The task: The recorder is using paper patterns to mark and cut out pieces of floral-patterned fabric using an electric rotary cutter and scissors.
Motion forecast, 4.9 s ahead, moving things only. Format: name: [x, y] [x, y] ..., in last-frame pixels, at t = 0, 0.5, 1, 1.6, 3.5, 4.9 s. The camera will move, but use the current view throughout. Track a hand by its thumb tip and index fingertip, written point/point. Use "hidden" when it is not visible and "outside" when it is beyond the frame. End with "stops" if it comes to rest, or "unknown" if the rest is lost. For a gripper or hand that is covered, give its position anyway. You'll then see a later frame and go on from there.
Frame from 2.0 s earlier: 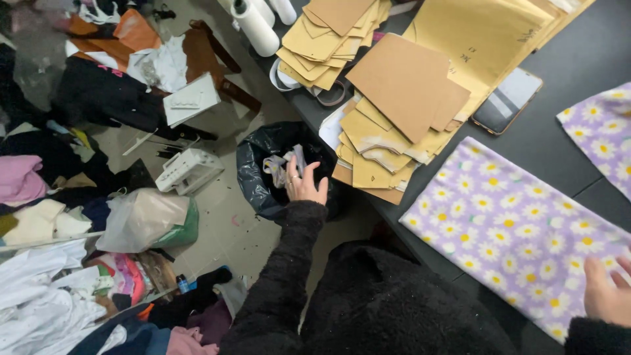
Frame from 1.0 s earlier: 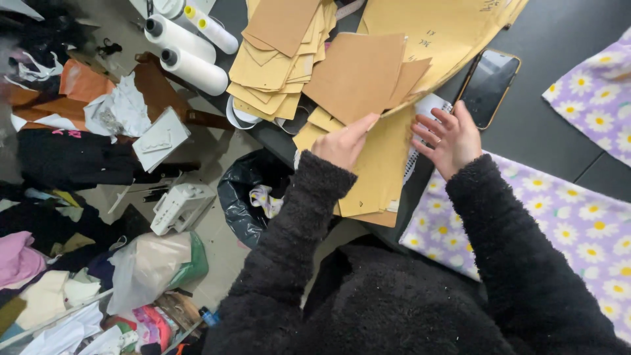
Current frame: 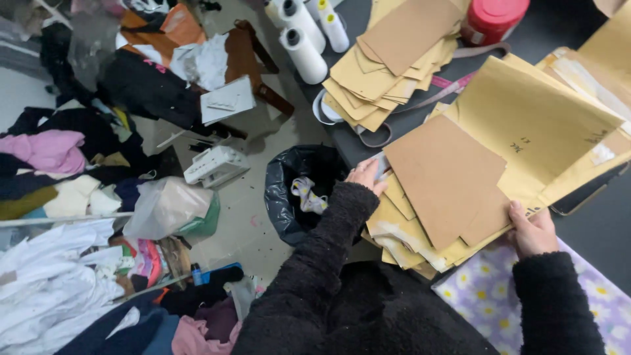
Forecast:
stack of yellow and brown paper patterns: [483, 168] [487, 167] [487, 167] [487, 167] [467, 150] [452, 136]
cut floral fabric piece: [503, 296] [503, 296] outside [546, 336] stops
left hand: [385, 185]/[375, 160] [380, 194]/[372, 165] [474, 308]/[499, 259] [545, 319]/[556, 295] [442, 229]/[466, 188] [406, 197]/[449, 162]
right hand: [518, 204]/[522, 194] [566, 300]/[564, 292] outside outside outside [416, 216]/[411, 200]

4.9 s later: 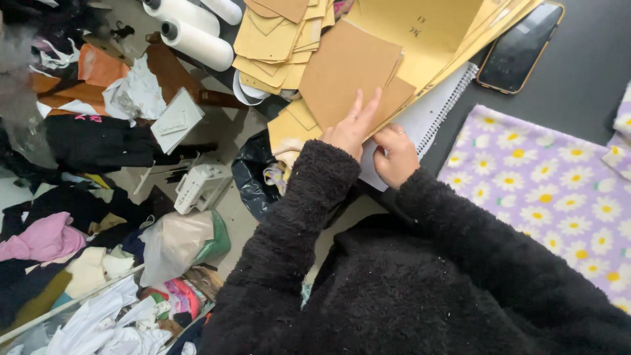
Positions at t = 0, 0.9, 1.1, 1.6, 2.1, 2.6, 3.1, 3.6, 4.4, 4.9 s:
cut floral fabric piece: [542, 192] [542, 192] [542, 192] [542, 192] [608, 272] outside outside [610, 267] [615, 256] [529, 251]
large floral fabric sheet: [621, 133] [621, 133] [621, 133] [621, 133] outside outside hidden hidden outside outside
red-handled scissors: hidden [388, 119] [396, 113] [582, 271] outside outside outside outside outside outside
left hand: [356, 140]/[377, 88] [346, 129]/[373, 99] [348, 125]/[375, 93] [463, 180]/[473, 162] [509, 174]/[480, 152] [512, 193]/[501, 181] [539, 289]/[570, 293] [485, 182]/[490, 164] [462, 227]/[448, 208] [630, 304]/[618, 301]
right hand: [380, 152]/[369, 139] [388, 143]/[393, 131] [390, 138]/[401, 122] [570, 299]/[568, 268] outside outside outside outside outside outside

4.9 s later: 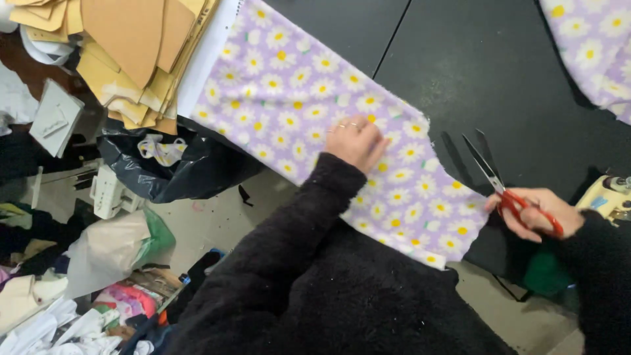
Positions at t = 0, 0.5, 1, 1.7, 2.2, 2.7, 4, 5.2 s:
red-handled scissors: [503, 192] [495, 176] [478, 172] [456, 149] [432, 136] [423, 126] [376, 101] [339, 72]
left hand: [383, 139]/[372, 140] [415, 145]/[401, 147] [416, 152]/[406, 149] [416, 149]/[405, 148] [415, 152]/[406, 148] [416, 154]/[407, 149] [371, 139]/[295, 96] [369, 131]/[296, 89]
right hand: [516, 213]/[489, 208] [518, 190]/[492, 194] [501, 185]/[463, 197] [487, 152]/[451, 176] [464, 137]/[422, 162] [453, 124]/[431, 154] [407, 82]/[384, 135] [358, 56]/[351, 105]

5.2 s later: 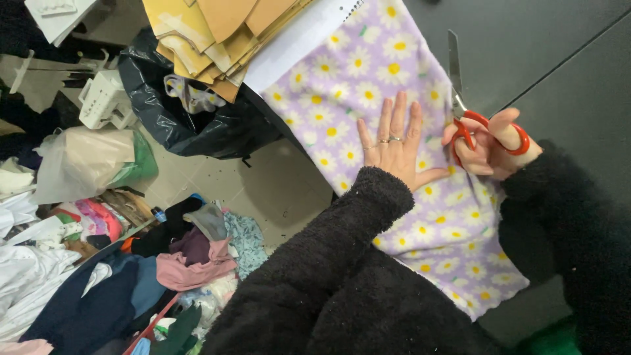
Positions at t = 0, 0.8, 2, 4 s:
cut floral fabric piece: [399, 158] [399, 158] [399, 158] [579, 167]
red-handled scissors: [461, 110] [427, 28] outside outside
left hand: [448, 178]/[411, 102] [416, 92]/[356, 12] [412, 86]/[353, 5] outside
right hand: [502, 111]/[445, 144] [499, 75]/[436, 109] [420, 18]/[412, 49] outside

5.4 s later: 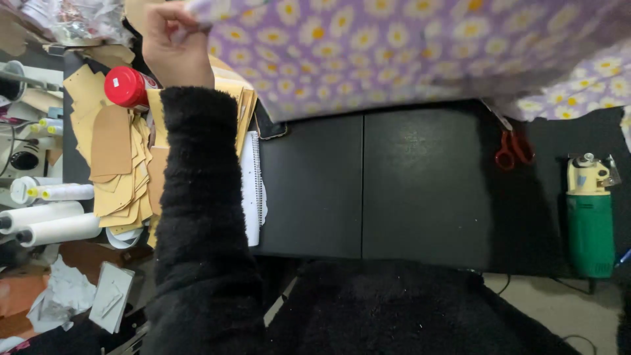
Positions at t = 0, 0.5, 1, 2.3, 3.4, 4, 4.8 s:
cut floral fabric piece: [414, 54] [429, 157] [414, 219] [394, 211] [366, 209] stops
green electric rotary cutter: [590, 217] [590, 217] [590, 217] [590, 217] [587, 172] [535, 258] [515, 229]
left hand: [206, 38]/[196, 33] [228, 236]/[218, 221] [252, 291]/[236, 271] [279, 232]/[271, 226] [496, 307]/[536, 293] [483, 231]/[483, 191] [487, 238]/[485, 185]

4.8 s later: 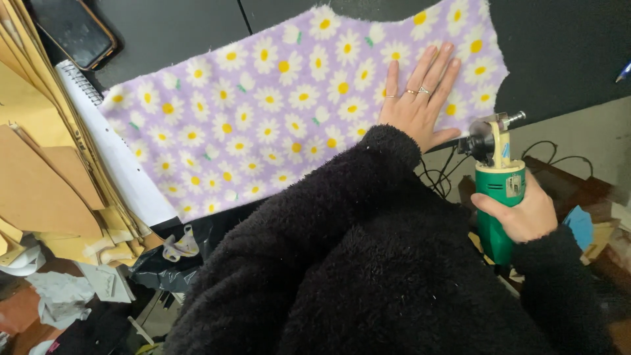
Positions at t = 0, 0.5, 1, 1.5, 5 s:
green electric rotary cutter: [499, 187] [495, 172] [492, 145] [504, 130] [581, 47]
left hand: [456, 135]/[456, 60] [458, 133]/[455, 56] [456, 132]/[452, 54] [454, 134]/[453, 54] outside
right hand: [475, 198]/[493, 177] [470, 179]/[484, 167] [475, 147]/[479, 143] [491, 130]/[492, 133] [554, 70]/[551, 61]

